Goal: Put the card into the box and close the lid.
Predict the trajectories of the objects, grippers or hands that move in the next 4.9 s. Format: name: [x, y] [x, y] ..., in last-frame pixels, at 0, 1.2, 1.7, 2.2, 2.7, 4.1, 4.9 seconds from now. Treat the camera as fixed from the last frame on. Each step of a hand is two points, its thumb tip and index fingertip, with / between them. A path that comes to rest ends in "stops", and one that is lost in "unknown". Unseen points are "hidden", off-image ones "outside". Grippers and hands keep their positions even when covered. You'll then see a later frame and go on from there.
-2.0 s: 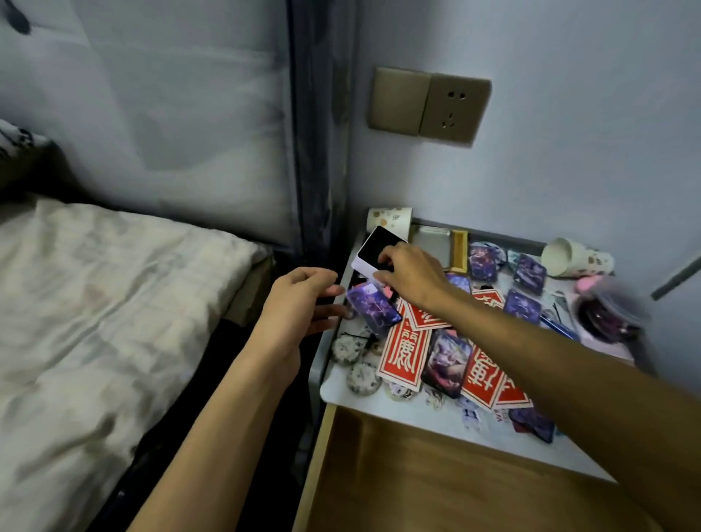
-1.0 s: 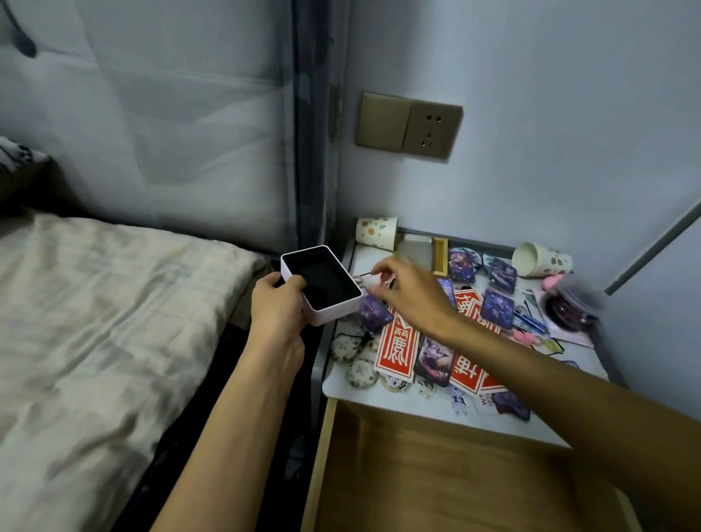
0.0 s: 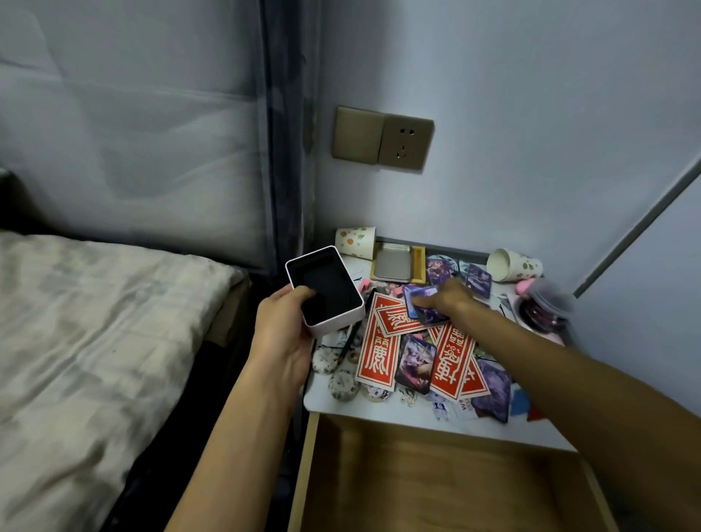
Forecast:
white tin box: [325, 290] [366, 306] [349, 304] [357, 304] [368, 308] [391, 324] [374, 319]
purple character card: [422, 302] [392, 295] [382, 299] [358, 293] [362, 304] [375, 314] [365, 311]
blue-purple character card: [430, 316] [356, 293] [345, 297] hidden hidden hidden hidden
lavender character card: [493, 392] [493, 392] [493, 392] [493, 392] [493, 392] [466, 370] [429, 365]
left hand: [315, 296]/[326, 283] [347, 295]/[358, 293] [344, 299]/[354, 291] [340, 287]/[359, 291] [358, 301]/[365, 298] [373, 310]/[380, 307] [362, 304]/[370, 304]
right hand: [412, 300]/[434, 299] [368, 280]/[371, 278] [381, 271]/[378, 283] [361, 266]/[365, 275] [418, 292]/[420, 286] [461, 344]/[451, 338] [421, 349]/[436, 347]

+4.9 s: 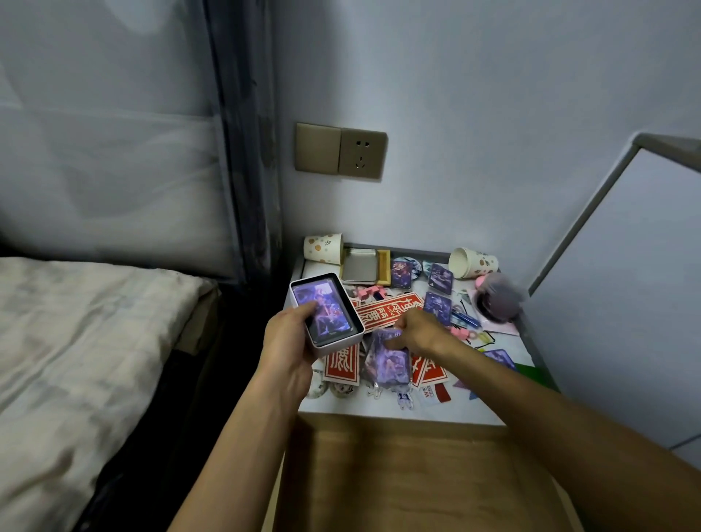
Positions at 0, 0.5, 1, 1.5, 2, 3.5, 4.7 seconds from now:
white tin box: [326, 314] [339, 318] [365, 326] [362, 328] [340, 311] [320, 304] [345, 326]
lavender character card: [391, 358] [408, 294] [372, 318] [363, 323] [337, 305] [318, 297] hidden
pink-purple character card: [375, 364] [385, 297] [364, 343] hidden hidden hidden hidden
purple character card: [440, 279] [440, 279] [440, 279] [440, 279] [433, 273] [413, 266] [353, 311]
purple character card: [402, 274] [402, 274] [402, 274] [402, 274] [402, 274] [398, 265] [337, 305]
left hand: [322, 304]/[330, 303] [334, 308]/[340, 309] [352, 309]/[359, 311] [360, 317]/[358, 315] [335, 305]/[339, 304] [316, 297]/[324, 296] [340, 313]/[349, 310]
right hand: [385, 344]/[398, 341] [401, 277]/[392, 272] [362, 299]/[358, 287] [351, 302]/[358, 289] [424, 276]/[435, 280] [420, 266]/[435, 256] [361, 314]/[359, 286]

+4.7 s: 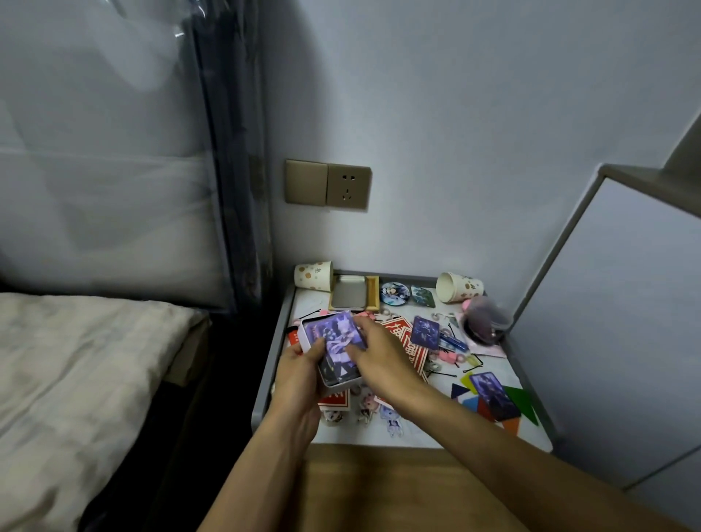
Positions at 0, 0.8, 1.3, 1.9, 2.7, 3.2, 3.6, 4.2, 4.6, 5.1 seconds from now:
white tin box: [332, 353] [349, 356] [359, 359] [357, 357] [335, 346] [337, 346] [350, 352] [351, 351] [346, 350] [343, 344]
purple character card: [340, 338] [350, 350] [361, 355] [359, 354] [334, 341] [336, 341] [344, 343] hidden hidden hidden
dark purple character card: [494, 395] [494, 395] [489, 387] [481, 379] [429, 332] [427, 324] [383, 326] [361, 324] [349, 334] [339, 338]
purple character card: [425, 332] [425, 332] [425, 332] [425, 332] [422, 333] [422, 332] [372, 335] [350, 344] [339, 342] hidden
left hand: [327, 340]/[335, 337] [346, 346]/[347, 344] [356, 350]/[359, 351] [353, 347]/[356, 347] [330, 335]/[335, 334] [332, 336]/[337, 334] [342, 336]/[349, 337] [342, 338]/[349, 336] [338, 338]/[344, 334] [333, 334]/[340, 333]
right hand: [347, 340]/[346, 313] [380, 341]/[383, 314] [474, 390]/[496, 383] [467, 387]/[489, 375] [424, 333]/[441, 332] [430, 321]/[440, 320] [383, 316]/[380, 308] [355, 323]/[354, 315] [351, 323]/[349, 326] [336, 334]/[342, 299]

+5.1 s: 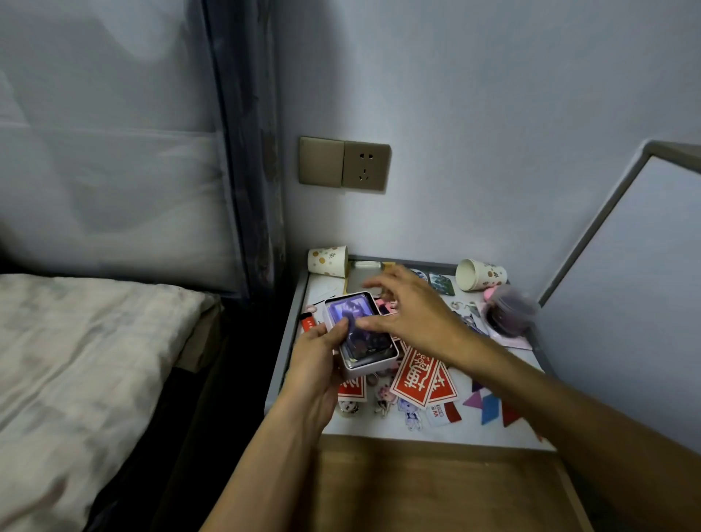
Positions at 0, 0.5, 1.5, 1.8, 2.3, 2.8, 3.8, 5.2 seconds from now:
white tin box: [360, 333] [359, 338] [343, 337] [321, 331] [296, 318] [329, 329] [407, 393] [440, 419]
tin lid with picture: [364, 276] [364, 276] [364, 276] [364, 276] [363, 279] [402, 262] [488, 364] [444, 403]
dark purple character card: [359, 328] [357, 333] [343, 332] [320, 324] [296, 313] [328, 324] [407, 390] hidden
left hand: [351, 323]/[358, 322] [349, 322]/[360, 325] [336, 322]/[341, 324] [313, 321]/[324, 321] [288, 308]/[297, 310] [320, 320]/[330, 323] [401, 387]/[401, 387] [422, 387]/[443, 384]
right hand: [354, 323]/[360, 286] [359, 357]/[344, 298] [344, 355]/[327, 298] [321, 336]/[308, 290] [382, 276]/[388, 277] [420, 263]/[414, 269] [510, 340]/[464, 336] [419, 419]/[461, 366]

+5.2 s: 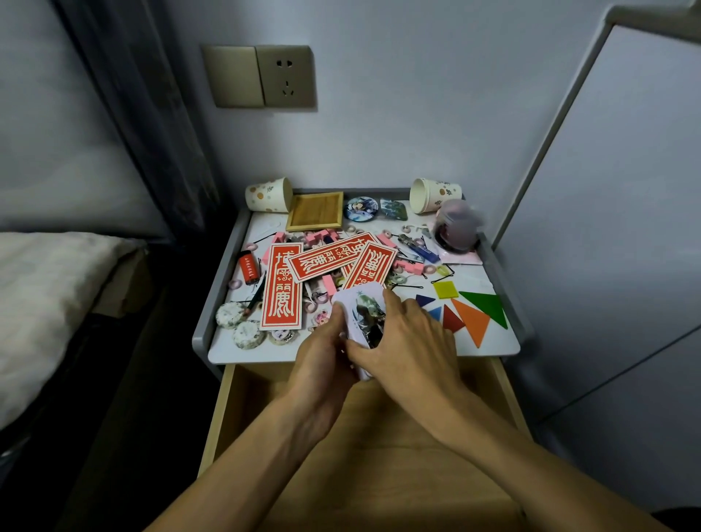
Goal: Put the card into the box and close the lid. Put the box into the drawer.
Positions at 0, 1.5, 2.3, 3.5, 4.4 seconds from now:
white tin box: [363, 333] [324, 370] [285, 410] [271, 411] [252, 393]
tin lid with picture: [365, 318] [324, 364] [284, 404] [270, 406] [252, 391]
left hand: [341, 304]/[367, 301] [296, 316]/[298, 347] [222, 398]/[214, 401] [214, 389]/[206, 391] [246, 254]/[258, 259]
right hand: [336, 335]/[387, 281] [330, 367]/[326, 356] [301, 397]/[309, 407] [300, 404]/[312, 402] [331, 218]/[344, 218]

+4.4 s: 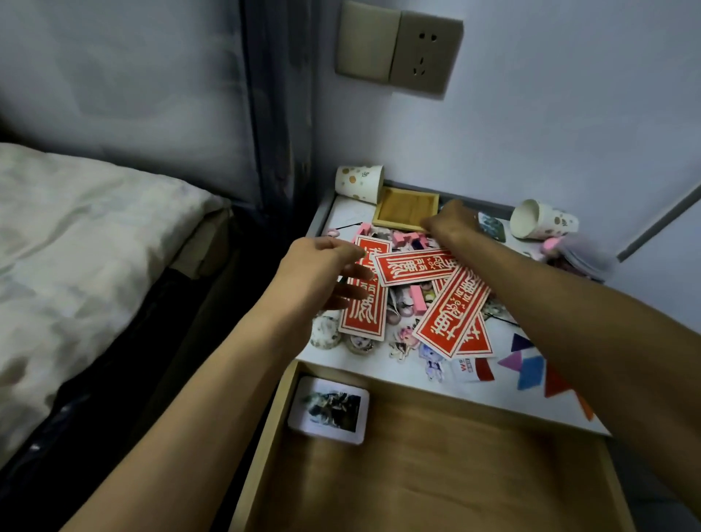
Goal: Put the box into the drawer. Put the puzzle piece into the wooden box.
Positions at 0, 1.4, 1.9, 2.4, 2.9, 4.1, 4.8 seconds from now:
square wooden puzzle tray: [406, 210] [469, 335] [476, 343] [483, 358] [484, 369] [490, 366] [476, 379]
green triangle puzzle piece: [608, 373] [608, 373] [597, 361] [598, 357] [599, 350] [508, 405] [490, 417]
orange triangle puzzle piece: hidden [581, 381] [606, 355] [587, 361] [602, 320] [549, 372] [523, 401]
left hand: [357, 246]/[366, 254] [446, 331]/[442, 323] [451, 336]/[450, 326] [455, 344]/[454, 337] [449, 338]/[457, 333] [468, 392]/[461, 338] [446, 393]/[451, 337]
right hand: [425, 222]/[438, 224] [567, 376]/[585, 363] [598, 359]/[604, 344] [583, 371]/[611, 343] [556, 331]/[571, 297] [527, 350]/[522, 338] [488, 380]/[499, 352]

